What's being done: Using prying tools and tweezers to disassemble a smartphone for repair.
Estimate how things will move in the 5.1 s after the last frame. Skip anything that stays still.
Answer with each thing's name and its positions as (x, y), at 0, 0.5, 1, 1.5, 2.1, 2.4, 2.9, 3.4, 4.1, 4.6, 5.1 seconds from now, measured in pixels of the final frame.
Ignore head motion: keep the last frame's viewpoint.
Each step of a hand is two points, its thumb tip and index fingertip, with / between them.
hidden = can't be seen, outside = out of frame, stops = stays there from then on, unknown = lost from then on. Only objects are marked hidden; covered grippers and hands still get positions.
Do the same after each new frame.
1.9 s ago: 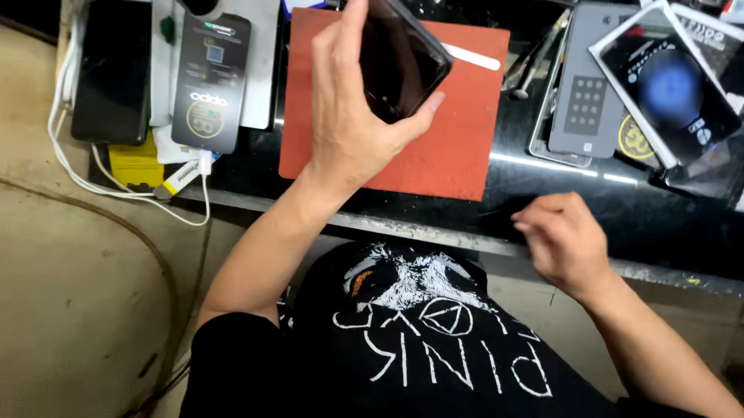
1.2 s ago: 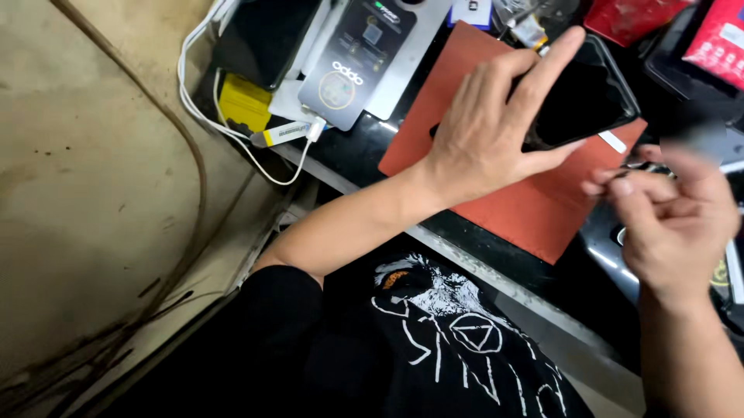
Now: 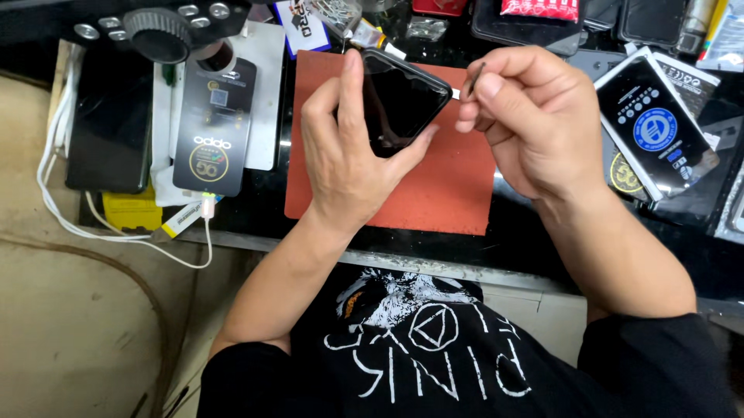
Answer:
black smartphone: (401, 100) (397, 99) (390, 102) (380, 121) (388, 126) (393, 123) (397, 118) (398, 121) (403, 123) (411, 120) (415, 114)
small triangular pry pick: (474, 81) (495, 83) (510, 156) (523, 177) (535, 197) (540, 206) (529, 194) hidden hidden hidden hidden
left hand: (431, 117)/(347, 65) (431, 118)/(345, 61) (432, 121)/(342, 65) (426, 126)/(334, 85) (434, 133)/(345, 91) (435, 134)/(350, 88) (437, 132)/(356, 87) (436, 132)/(353, 88) (434, 129)/(358, 93) (438, 125)/(365, 91) (440, 119)/(370, 85)
right hand: (482, 84)/(482, 74) (504, 80)/(499, 75) (517, 152)/(511, 148) (543, 220)/(538, 205) (549, 243)/(538, 231) (544, 208)/(541, 198) (537, 196)/(536, 188) (517, 182)/(510, 178) (527, 164)/(527, 165) (491, 112)/(491, 117) unknown

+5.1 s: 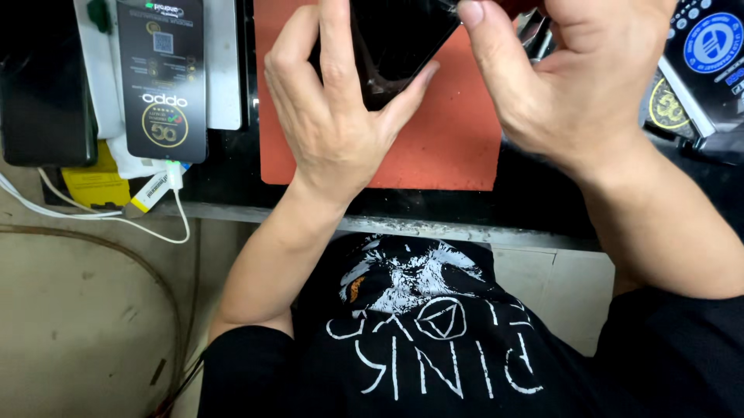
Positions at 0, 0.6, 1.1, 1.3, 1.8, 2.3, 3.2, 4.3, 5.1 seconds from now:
black smartphone: (398, 42) (391, 35) (386, 35) (384, 36) (384, 40) (383, 42) (334, 42) (382, 84) (391, 67)
small triangular pry pick: hidden (452, 6) (443, 12) (445, 9) (446, 14) (447, 14) hidden (440, 89) (440, 89)
left hand: (433, 49)/(331, 2) (427, 42)/outside (405, 34)/outside (411, 35)/(315, 0) (415, 43)/(316, 4) (416, 45)/(311, 5) (396, 62)/outside (417, 100)/(334, 22) (414, 86)/(345, 10)

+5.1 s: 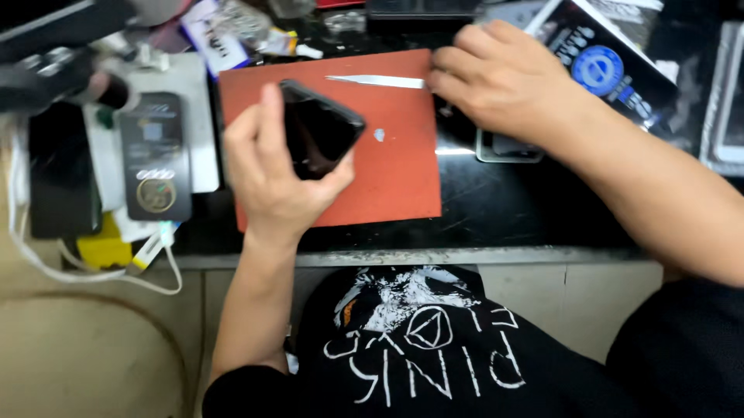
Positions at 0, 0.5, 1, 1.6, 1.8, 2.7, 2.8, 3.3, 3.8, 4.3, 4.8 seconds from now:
black smartphone: (317, 128) (325, 125) (326, 125) (335, 128) (340, 138) (344, 159) (344, 158) (346, 145) (334, 92) (344, 74) (337, 74)
black-handled flat metal pry tool: hidden (441, 43) (447, 58) (454, 74) (427, 103) (419, 143) (420, 143) (418, 132) (411, 75) (409, 67) (384, 59)
left hand: (346, 138)/(267, 95) (349, 127)/(275, 92) (353, 124)/(273, 89) (351, 131)/(293, 91) (354, 153)/(300, 96) (359, 171)/(312, 113) (356, 169)/(313, 113) (352, 154)/(316, 98) (348, 108)/(303, 35) (336, 90)/(313, 23) (340, 71)/(311, 23)
right hand: (441, 72)/(443, 75) (471, 25)/(464, 16) (490, 107)/(446, 67) (452, 90)/(449, 66) (431, 107)/(414, 95) (397, 149)/(395, 147) (396, 149)/(395, 147) (396, 134)/(396, 135) (388, 78)/(384, 75) (390, 62)/(387, 60) (391, 60)/(385, 55)

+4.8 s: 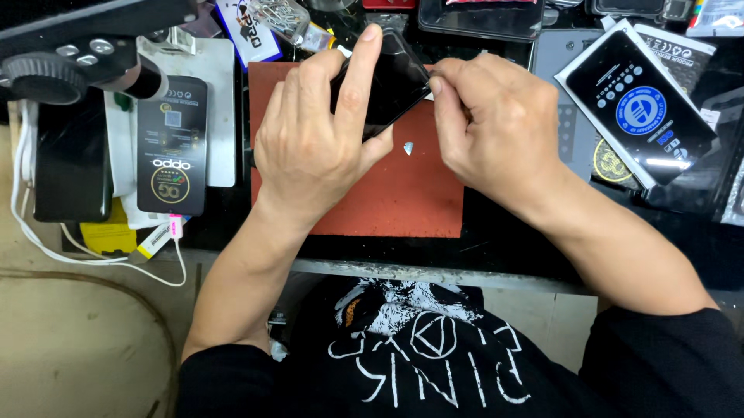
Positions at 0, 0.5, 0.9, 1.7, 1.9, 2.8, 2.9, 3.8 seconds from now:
black smartphone: (384, 86) (387, 87) (392, 98) (396, 103) (396, 102) (398, 105) stops
black-handled flat metal pry tool: (434, 74) (433, 74) (461, 96) (472, 94) (471, 94) (462, 100) (464, 99) (468, 110)
left hand: (386, 83)/(367, 32) (382, 86)/(367, 36) (393, 100)/(371, 46) (388, 114)/(371, 48) (388, 113)/(371, 48) (392, 104)/(374, 51) (390, 104)/(374, 53) (401, 115)/(374, 56)
right hand: (440, 77)/(435, 71) (441, 77)/(435, 73) (449, 89)/(444, 95) (452, 91)/(446, 93) (448, 92)/(444, 90) (447, 89)/(445, 99) (448, 94)/(442, 98) (457, 99)/(447, 113)

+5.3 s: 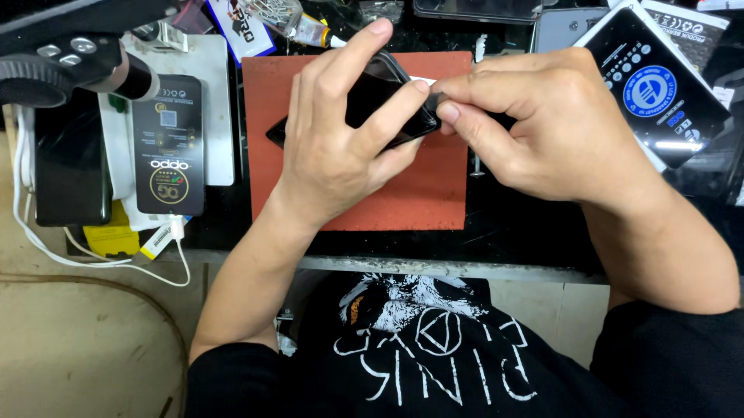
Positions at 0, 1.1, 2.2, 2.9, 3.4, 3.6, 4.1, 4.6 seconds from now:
black smartphone: (370, 104) (368, 103) (341, 94) (361, 101) (364, 95) (363, 95) (358, 96) (355, 96)
black-handled flat metal pry tool: (453, 107) (450, 105) (430, 136) (449, 99) (448, 96) (444, 95) (429, 91) (424, 93)
left hand: (412, 105)/(419, 81) (417, 109)/(423, 83) (396, 99)/(400, 76) (398, 95)/(387, 53) (397, 89)/(387, 50) (390, 84)/(388, 47) (378, 80)/(388, 49) (367, 81)/(386, 52)
right hand: (442, 102)/(424, 100) (443, 100)/(429, 108) (425, 133)/(402, 120) (436, 90)/(432, 94) (438, 87)/(435, 94) (438, 85)/(439, 93) (440, 91)/(436, 86) (436, 91)/(431, 86)

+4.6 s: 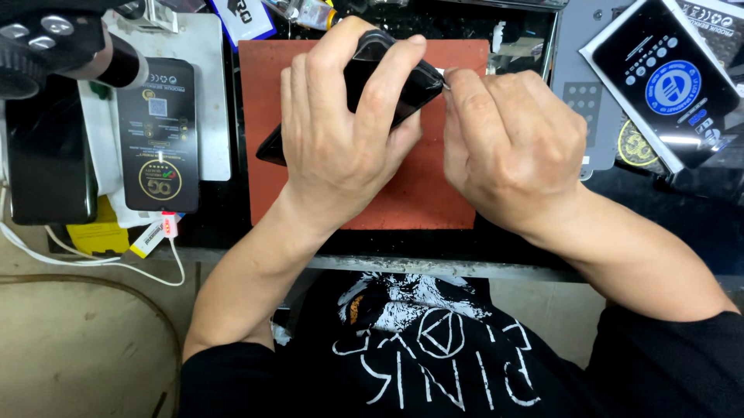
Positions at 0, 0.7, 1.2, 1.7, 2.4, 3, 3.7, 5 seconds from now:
black smartphone: (372, 88) (381, 91) (367, 84) (367, 90) (371, 94) (367, 99) (363, 101) (337, 106)
black-handled flat metal pry tool: (448, 86) (463, 90) (446, 82) (446, 87) (448, 93) (439, 98) (441, 102) (398, 99)
left hand: (385, 70)/(411, 39) (408, 77)/(414, 40) (381, 75)/(411, 35) (395, 71)/(405, 38) (408, 80)/(395, 41) (405, 84)/(386, 48) (404, 95)/(379, 55) (382, 97)/(349, 70)
right hand: (462, 84)/(455, 79) (463, 87)/(455, 90) (460, 77)/(456, 78) (453, 85)/(453, 79) (458, 90)/(441, 84) (451, 93)/(433, 89) (446, 96)/(422, 89) (418, 96)/(404, 98)

